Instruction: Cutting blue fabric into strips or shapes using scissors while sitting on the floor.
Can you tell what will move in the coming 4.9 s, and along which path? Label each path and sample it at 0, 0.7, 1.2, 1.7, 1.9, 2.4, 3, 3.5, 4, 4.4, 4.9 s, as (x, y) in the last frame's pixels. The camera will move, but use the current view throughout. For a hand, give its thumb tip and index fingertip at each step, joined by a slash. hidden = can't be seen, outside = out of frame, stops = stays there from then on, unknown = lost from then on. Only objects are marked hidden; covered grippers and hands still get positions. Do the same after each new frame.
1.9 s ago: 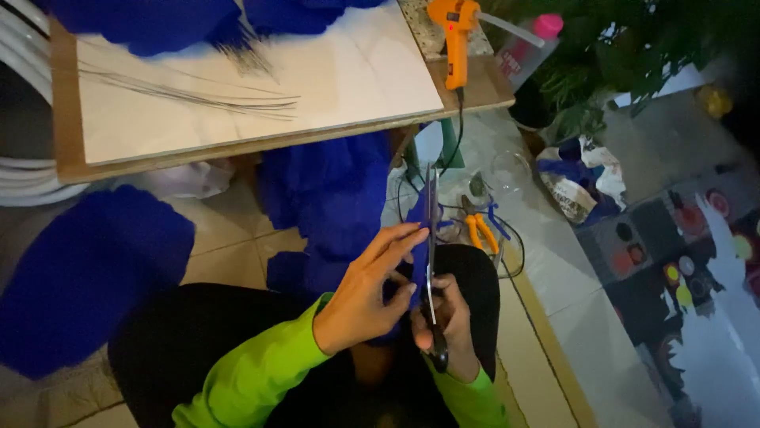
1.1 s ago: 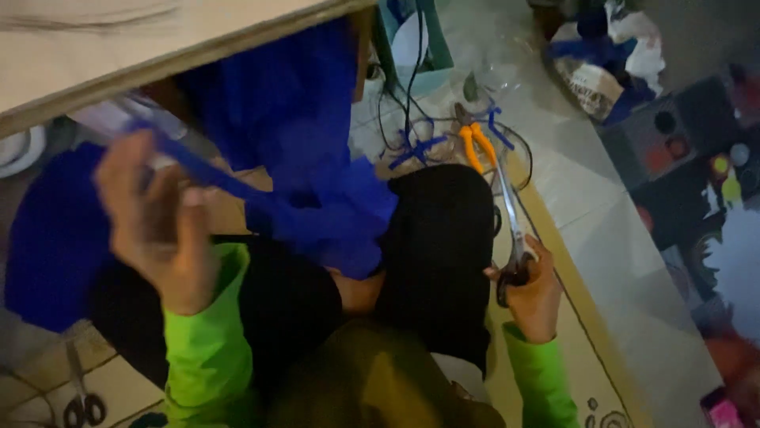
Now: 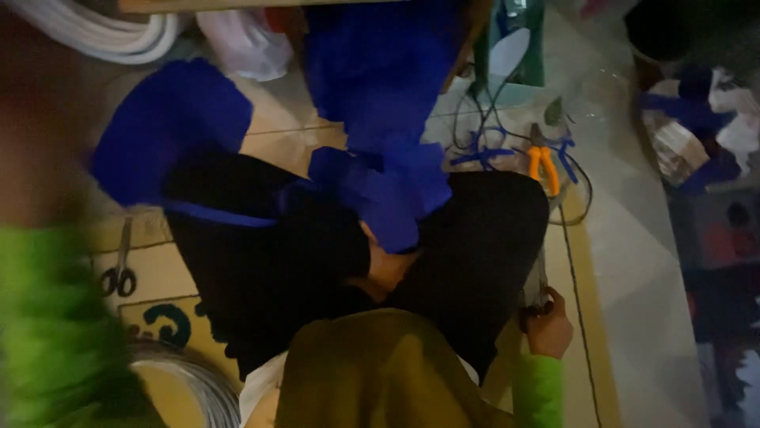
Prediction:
large black-handled scissors: (543, 291) (543, 293) (559, 306) (563, 314) (559, 305) (555, 310) (555, 308) (565, 302) (602, 283) (591, 276) (565, 178)
wide blue fabric band: (389, 190) (389, 190) (389, 190) (389, 190) (389, 190) (389, 190) (389, 190) (389, 190) (389, 190) (399, 191) (446, 173)
thin blue fabric strip: (220, 215) (287, 205) (161, 213) (28, 222) (36, 258) (281, 161) (314, 168) (177, 146) hidden hidden hidden
left hand: (144, 96)/(117, 71) (274, 169)/(283, 160) unknown
right hand: (528, 312)/(550, 290) (526, 317)/(549, 290) (537, 313)/(563, 293) (539, 316)/(562, 297) (541, 317)/(561, 297) (549, 320)/(563, 299) (541, 331)/(562, 309) (544, 323)/(572, 303) (563, 308)/(604, 291) (595, 294)/(599, 280) (475, 233)/(527, 188)

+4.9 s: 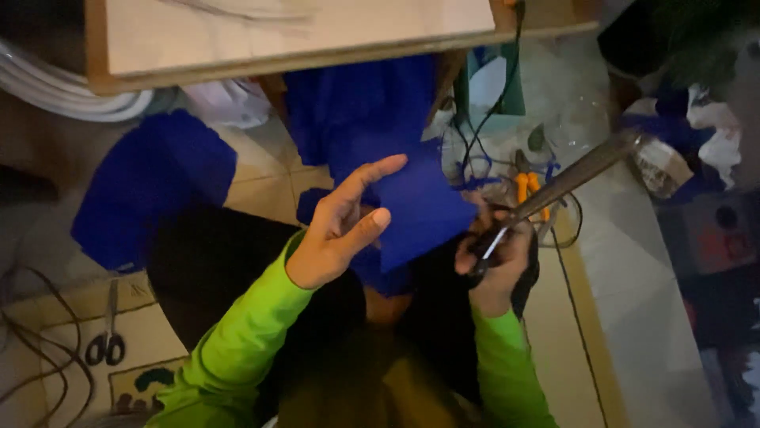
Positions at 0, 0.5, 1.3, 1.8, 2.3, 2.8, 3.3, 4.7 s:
large black-handled scissors: (534, 204) (575, 212) (612, 129) (447, 160) (448, 152) outside (401, 141) outside
wide blue fabric band: (422, 208) (430, 243) (417, 255) (279, 208) (313, 194) (426, 92) (238, 207) (388, 126)
left hand: (382, 212)/(393, 161) (352, 207)/(401, 171) (363, 352)/(387, 363) (244, 161)/(300, 147) (212, 123)/(321, 126) (381, 283)/(365, 282) (195, 161)/(271, 136) (377, 326)/(373, 328)
right hand: (454, 263)/(500, 215) (489, 250)/(550, 211) (642, 124)/(599, 97) (447, 180)/(412, 185) (371, 236)/(388, 193) outside (353, 234)/(385, 152) outside

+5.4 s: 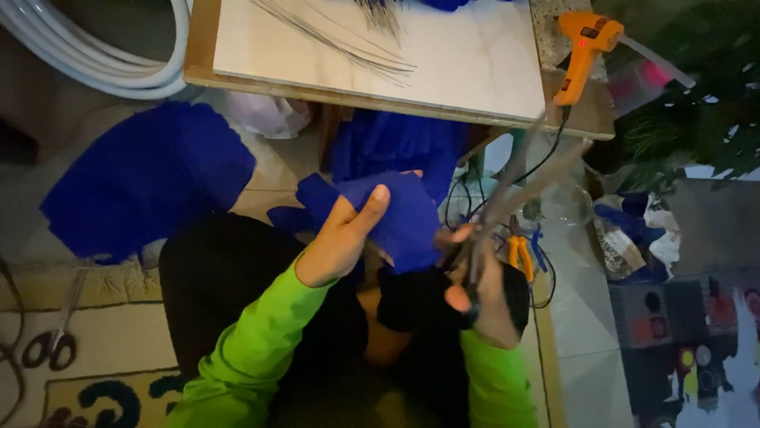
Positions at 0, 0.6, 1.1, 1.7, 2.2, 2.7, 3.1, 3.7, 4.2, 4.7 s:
large black-handled scissors: (487, 224) (525, 222) (501, 199) (426, 270) (413, 287) (421, 281) (423, 275) (425, 271) (425, 269) (420, 274)
wide blue fabric band: (401, 220) (419, 229) (419, 212) (368, 173) (392, 186) (402, 194) (404, 194) (408, 197) (408, 194) (396, 193)
left hand: (387, 185)/(409, 184) (403, 213)/(389, 261) (419, 220)/(434, 206) (361, 182)/(362, 134) (388, 209)/(393, 149) (393, 218)/(402, 158) (399, 229)/(412, 167) (399, 229)/(415, 167) (399, 229)/(415, 165) (396, 215)/(402, 159)
right hand: (440, 290)/(457, 230) (452, 264)/(492, 235) (437, 220)/(476, 210) (409, 319)/(419, 270) (415, 335)/(404, 273) (410, 333)/(415, 265) (406, 327)/(414, 262) (409, 308)/(417, 263) (398, 322)/(416, 266) (396, 327)/(413, 270)

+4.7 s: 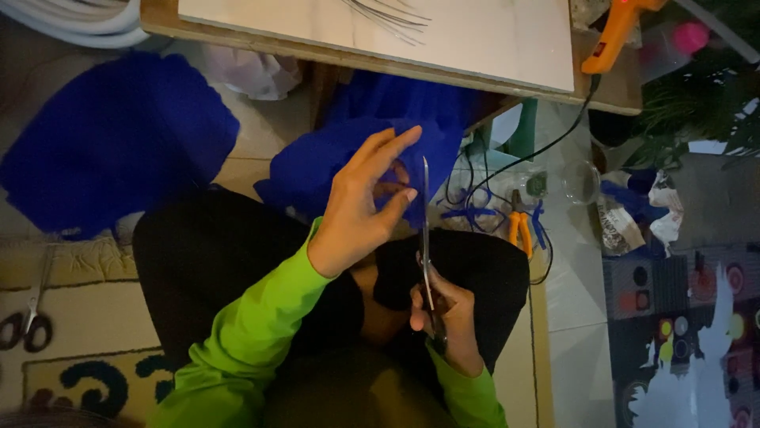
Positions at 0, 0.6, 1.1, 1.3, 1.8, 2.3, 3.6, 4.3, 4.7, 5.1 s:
large black-handled scissors: (425, 259) (433, 257) (432, 256) (433, 255) (429, 262) (432, 260) (426, 258) (434, 250) (443, 249) (445, 245)
wide blue fabric band: (410, 172) (431, 179) (429, 178) (428, 178) (422, 178) (427, 180) (418, 171) (438, 174) (452, 177) (451, 170)
left hand: (407, 198)/(420, 133) (411, 213)/(434, 137) (414, 215)/(433, 137) (414, 214)/(432, 136) (411, 203)/(427, 135) (415, 213)/(430, 136) (404, 205)/(412, 118) (419, 215)/(433, 135) (430, 224)/(450, 146) (438, 225)/(442, 140)
right hand: (399, 315)/(417, 254) (421, 323)/(421, 247) (409, 319)/(421, 249) (401, 316)/(421, 251) (415, 330)/(415, 253) (414, 327)/(412, 256) (404, 326)/(413, 254) (411, 317)/(415, 249) (423, 310)/(421, 244) (421, 310)/(428, 240)

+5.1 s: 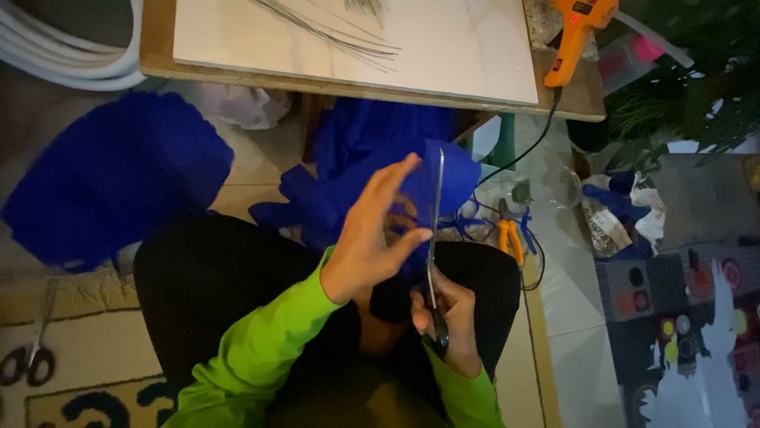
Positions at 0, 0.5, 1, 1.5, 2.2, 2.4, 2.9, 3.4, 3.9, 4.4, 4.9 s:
large black-handled scissors: (431, 256) (418, 267) stops
wide blue fabric band: (427, 184) (395, 187) (403, 195) (408, 197) (411, 196) (408, 195) (407, 195) (407, 194) (418, 196) (399, 188) (414, 194)
left hand: (421, 237)/(416, 158) (388, 197)/(394, 151) (392, 221)/(404, 153) (396, 229)/(410, 156) (403, 242)/(412, 157) (403, 238)/(413, 155) (398, 228)/(410, 159) (399, 233)/(410, 156) (404, 246)/(415, 164) (393, 224)/(397, 151) (403, 237)/(411, 161)
right hand: (410, 319)/(416, 253) (397, 328)/(409, 265) (402, 336)/(407, 264) (402, 332)/(407, 267) (402, 333)/(409, 265) (395, 323)/(407, 265) (399, 333)/(406, 265) (398, 332)/(406, 269) (407, 332)/(414, 259) (390, 332)/(408, 264) (405, 336)/(407, 266)

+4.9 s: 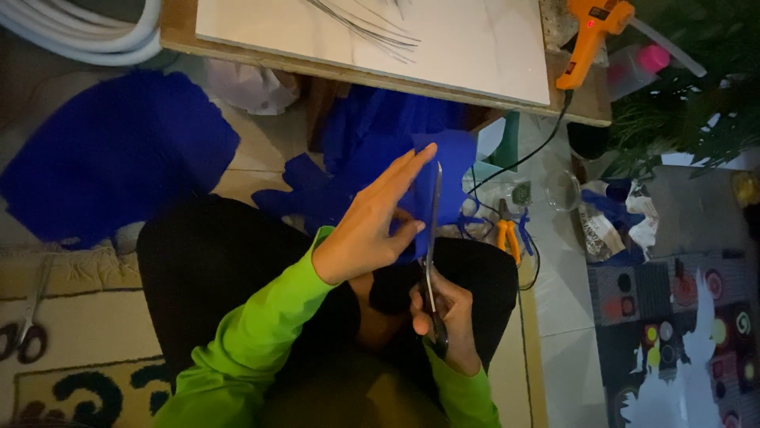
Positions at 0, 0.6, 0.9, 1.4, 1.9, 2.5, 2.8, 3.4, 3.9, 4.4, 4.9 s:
left hand: (415, 227)/(431, 151) (416, 238)/(436, 152) (423, 231)/(427, 144) (409, 218)/(426, 146) (410, 221)/(427, 143) (415, 233)/(433, 150) (405, 210)/(419, 137) (412, 218)/(431, 147) (406, 216)/(421, 139) (404, 217)/(418, 138) (410, 222)/(427, 146)
right hand: (412, 325)/(413, 257) (416, 322)/(417, 259) (406, 316)/(424, 251) (415, 328)/(413, 253) (407, 323)/(417, 252) (402, 308)/(418, 255) (397, 310)/(412, 256) (401, 299)/(410, 255) (417, 323)/(411, 248) (391, 314)/(410, 249) (399, 310)/(412, 251)

